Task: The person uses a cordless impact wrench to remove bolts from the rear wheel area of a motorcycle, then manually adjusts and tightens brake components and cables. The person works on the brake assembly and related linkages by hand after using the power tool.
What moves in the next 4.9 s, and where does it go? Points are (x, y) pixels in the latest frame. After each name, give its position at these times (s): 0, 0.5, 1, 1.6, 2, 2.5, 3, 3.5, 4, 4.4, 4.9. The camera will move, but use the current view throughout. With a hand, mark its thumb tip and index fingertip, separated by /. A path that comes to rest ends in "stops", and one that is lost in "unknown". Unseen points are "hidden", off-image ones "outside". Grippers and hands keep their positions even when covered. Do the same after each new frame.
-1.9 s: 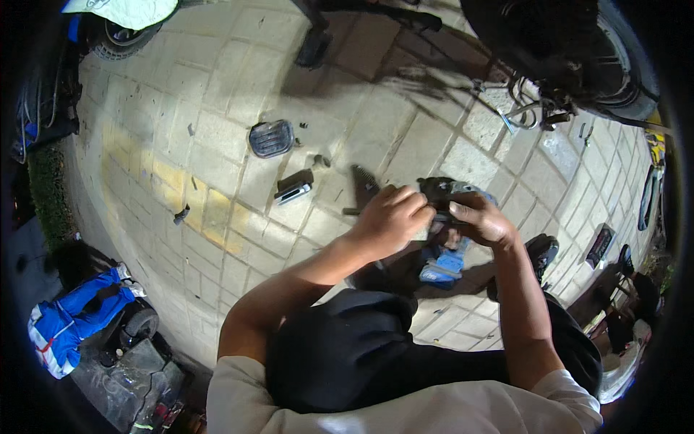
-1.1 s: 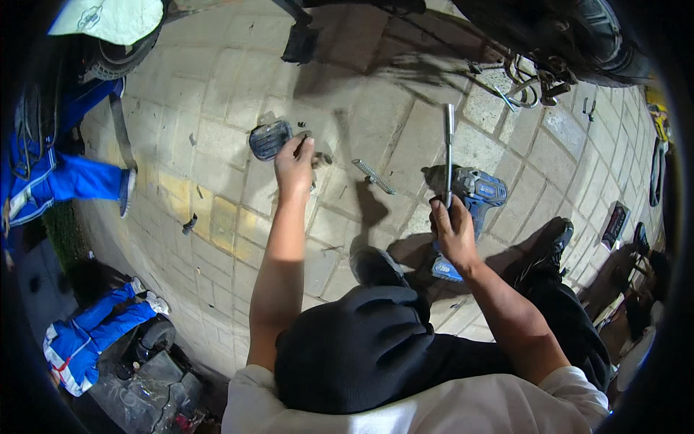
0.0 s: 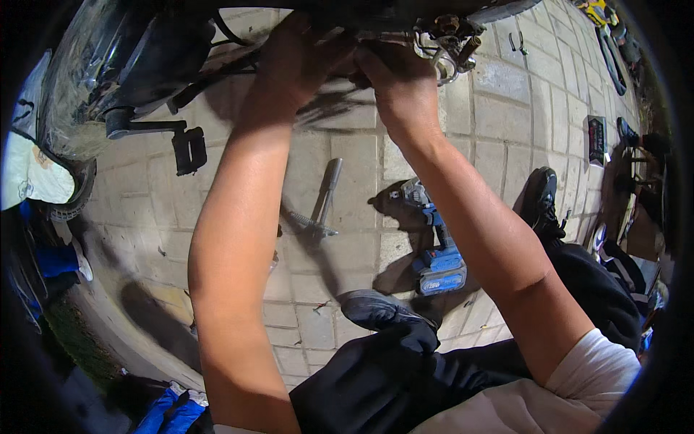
left hand: (317, 9)/(334, 2) (298, 6)/(319, 2) (313, 11)/(332, 8) (311, 10)/(335, 11) (304, 12)/(329, 10) (311, 19)/(325, 12) (328, 34)/(342, 32) (329, 46)/(327, 34) (334, 43)/(326, 30) (332, 42)/(325, 25) (331, 31)/(335, 25)
right hand: (363, 52)/(358, 48) (337, 38)/(336, 38) (336, 33)/(341, 27) (338, 31)/(334, 38) (335, 36)/(336, 36) (336, 31)/(328, 32) (340, 31)/(328, 35) (575, 39)/(555, 25) outside outside (443, 229)/(452, 225)

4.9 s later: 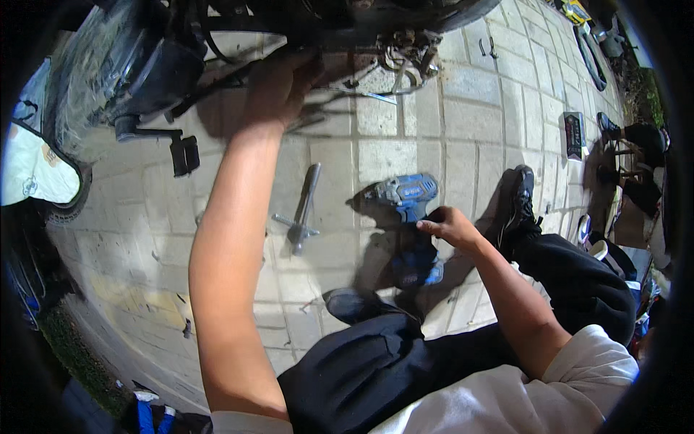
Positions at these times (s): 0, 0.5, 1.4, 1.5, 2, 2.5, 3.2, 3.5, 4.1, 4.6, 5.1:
blue cordless impact wrench: (412, 219) (411, 229) (405, 238) (403, 238) (412, 240) (395, 233) (387, 226) (390, 225) (354, 241) (351, 237) (371, 236)
long steel socket extension: (307, 208) (307, 208) (282, 161) (281, 159) (305, 156) (333, 126) (331, 119) (328, 118) (317, 119) (325, 116) (330, 117)
left hand: (306, 49)/(311, 44) (298, 57)/(307, 56) (265, 154)/(278, 151) (263, 151)/(277, 149) (301, 134)/(310, 146) (326, 103)/(344, 108) (332, 108)/(361, 129) (333, 110)/(348, 141) (317, 114)/(333, 146) (322, 110)/(335, 141) (327, 112)/(344, 140)
right hand: (419, 226)/(429, 224) (400, 238)/(400, 224) (384, 260)/(379, 236) (385, 259)/(378, 234) (402, 243)/(394, 206) (389, 239)/(388, 213) (385, 233)/(382, 207) (391, 233)/(387, 205) (358, 246)/(356, 220) (356, 245)/(355, 221) (372, 244)/(370, 217)

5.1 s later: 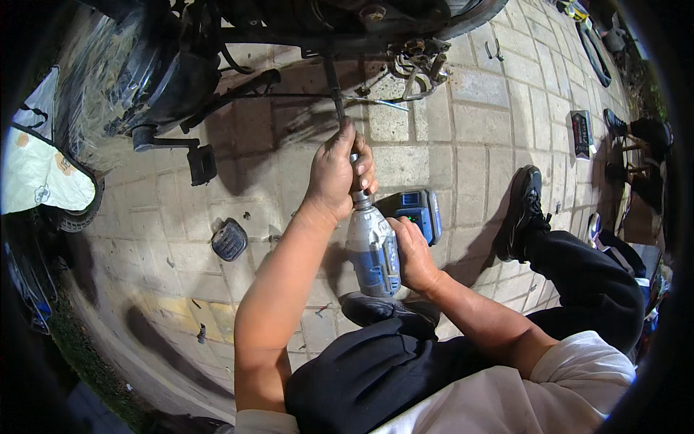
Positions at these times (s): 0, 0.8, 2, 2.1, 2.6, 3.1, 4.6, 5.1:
blue cordless impact wrench: (387, 240) (410, 233) (383, 237) stops
left hand: (342, 120)/(359, 148) (316, 61)/(329, 58) (330, 75)/(336, 69) (327, 75)/(334, 68) (328, 71)/(337, 68) (312, 70)/(322, 65) (303, 52)/(313, 48) (306, 57)/(313, 55)
right hand: (387, 248)/(385, 222) (409, 239)/(406, 215) (385, 245)/(382, 221) stops

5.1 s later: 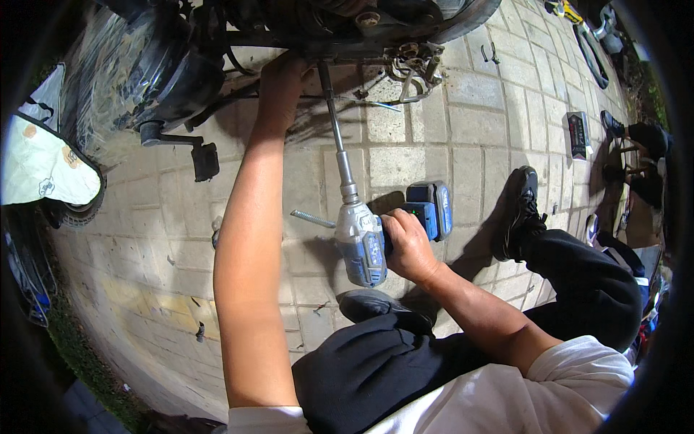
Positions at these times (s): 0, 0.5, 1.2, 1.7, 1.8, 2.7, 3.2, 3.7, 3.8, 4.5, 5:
blue cordless impact wrench: (380, 232) (384, 232) (386, 231) (381, 235) (381, 236) (346, 253) (316, 252) (327, 253) (320, 250) stops
long steel socket extension: (336, 130) (337, 130) (349, 128) (351, 127) (348, 127) (340, 130) (313, 140) (331, 127) stops
left hand: (306, 61)/(313, 58) (301, 59)/(311, 58) (371, 238)/(377, 222) (372, 241)/(374, 225) (375, 238)/(373, 221) (287, 61)/(297, 56) (304, 44)/(323, 50) (310, 39)/(333, 46) (314, 38)/(343, 46) (315, 41)/(329, 42) (316, 42)/(329, 43)
right hand: (385, 239)/(382, 220) (389, 239)/(384, 214) (392, 236)/(388, 207) (386, 240)/(385, 213) (386, 240)/(384, 211) (344, 247)/(331, 239) (304, 249)/(303, 241) (316, 254)/(304, 253) (306, 250)/(296, 250) (317, 251)/(315, 232) (310, 251)/(307, 233)

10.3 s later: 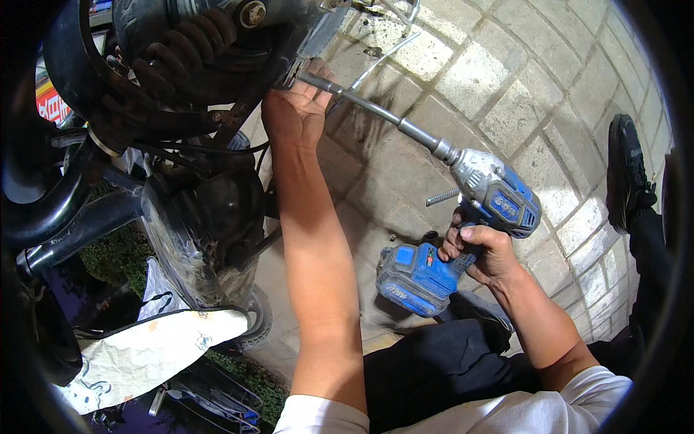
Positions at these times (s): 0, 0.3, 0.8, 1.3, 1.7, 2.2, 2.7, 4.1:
blue cordless impact wrench: (472, 221) (474, 219) (470, 224) (474, 220) (469, 225) (472, 221) (467, 224) (523, 189)
long steel socket extension: (376, 110) (377, 108) (375, 110) (377, 108) (374, 109) (375, 108) (375, 108) (451, 99)
left hand: (278, 68)/(295, 54) (275, 69)/(295, 55) (278, 67)/(296, 55) (276, 68)/(297, 56) (275, 68)/(296, 55) (279, 68)/(298, 57) (277, 67)/(297, 56) (308, 82)/(303, 75)

